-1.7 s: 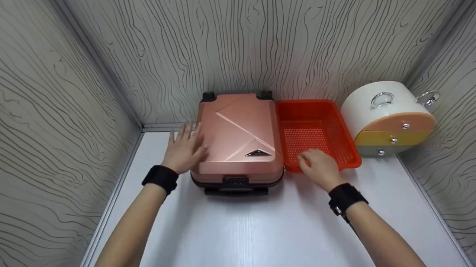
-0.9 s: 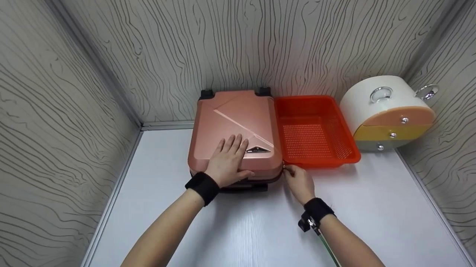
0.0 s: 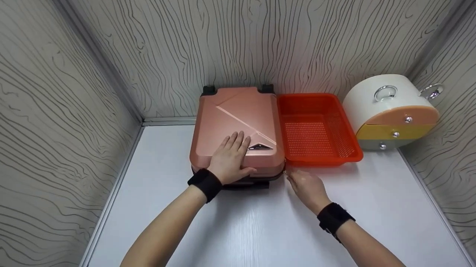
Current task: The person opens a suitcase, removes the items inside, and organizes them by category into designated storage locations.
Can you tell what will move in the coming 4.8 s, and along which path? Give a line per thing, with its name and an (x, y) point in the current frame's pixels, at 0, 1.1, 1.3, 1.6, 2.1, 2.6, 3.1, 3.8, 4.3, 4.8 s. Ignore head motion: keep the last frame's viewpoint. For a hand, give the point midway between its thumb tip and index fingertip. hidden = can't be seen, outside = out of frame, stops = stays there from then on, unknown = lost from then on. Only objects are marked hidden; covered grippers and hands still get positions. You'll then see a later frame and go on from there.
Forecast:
right hand: (292, 183) (278, 194) (279, 196) (279, 197) (273, 199) (250, 197) (231, 198) (263, 165) stops

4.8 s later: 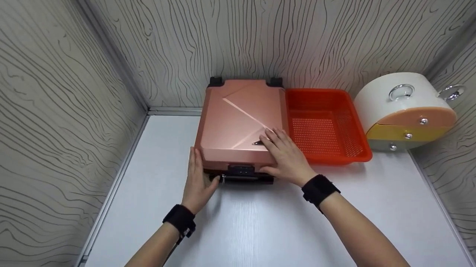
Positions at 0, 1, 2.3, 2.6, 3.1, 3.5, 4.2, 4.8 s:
left hand: (213, 169) (231, 185) (205, 180) (199, 173) (198, 158) (196, 151) (212, 139) (203, 147)
right hand: (266, 159) (266, 159) (266, 159) (266, 160) (266, 160) (266, 158) (280, 145) (276, 146)

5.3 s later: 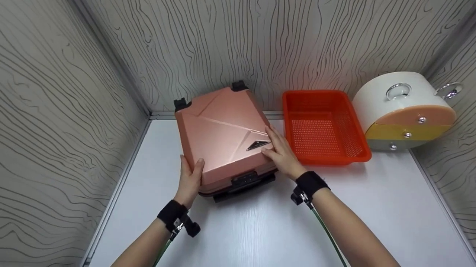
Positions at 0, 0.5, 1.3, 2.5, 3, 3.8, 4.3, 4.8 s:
pink hard-shell suitcase: (225, 137) (222, 140) (225, 130) (229, 126) stops
left hand: (197, 161) (217, 168) (236, 162) (190, 138) (197, 135) (250, 176) (260, 174) (258, 176)
right hand: (270, 144) (275, 136) (251, 157) (264, 153) (271, 144) (271, 144) (270, 146) (266, 147)

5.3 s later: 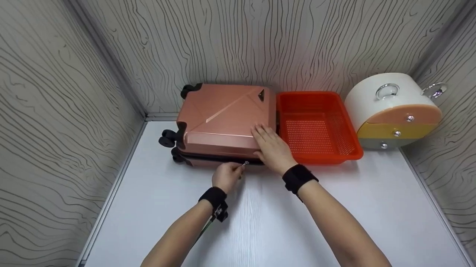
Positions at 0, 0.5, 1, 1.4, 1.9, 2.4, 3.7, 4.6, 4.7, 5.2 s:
left hand: (250, 173) (241, 172) (229, 170) (213, 169) (192, 167) (182, 163) (208, 127) (208, 134) (209, 135) (213, 139)

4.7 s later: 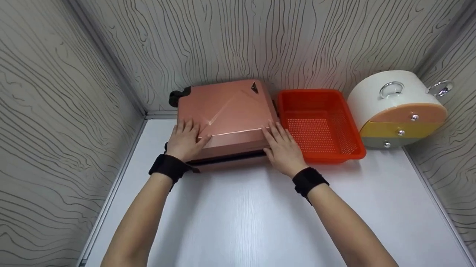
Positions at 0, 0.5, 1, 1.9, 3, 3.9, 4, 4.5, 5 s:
left hand: (210, 135) (214, 138) (207, 134) (193, 133) (215, 148) (234, 147) (235, 146) (241, 149) (273, 182)
right hand: (270, 144) (271, 133) (264, 135) (249, 153) (265, 138) (261, 140) (263, 139) stops

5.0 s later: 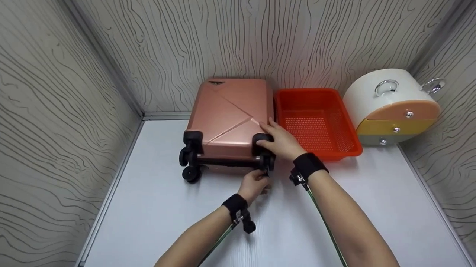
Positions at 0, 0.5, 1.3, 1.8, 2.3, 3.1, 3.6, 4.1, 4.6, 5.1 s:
left hand: (273, 181) (275, 178) (260, 178) (237, 176) (212, 174) (189, 167) (188, 155) (189, 148) (183, 137) (235, 157)
right hand: (265, 138) (262, 139) (248, 146) (248, 145) unknown

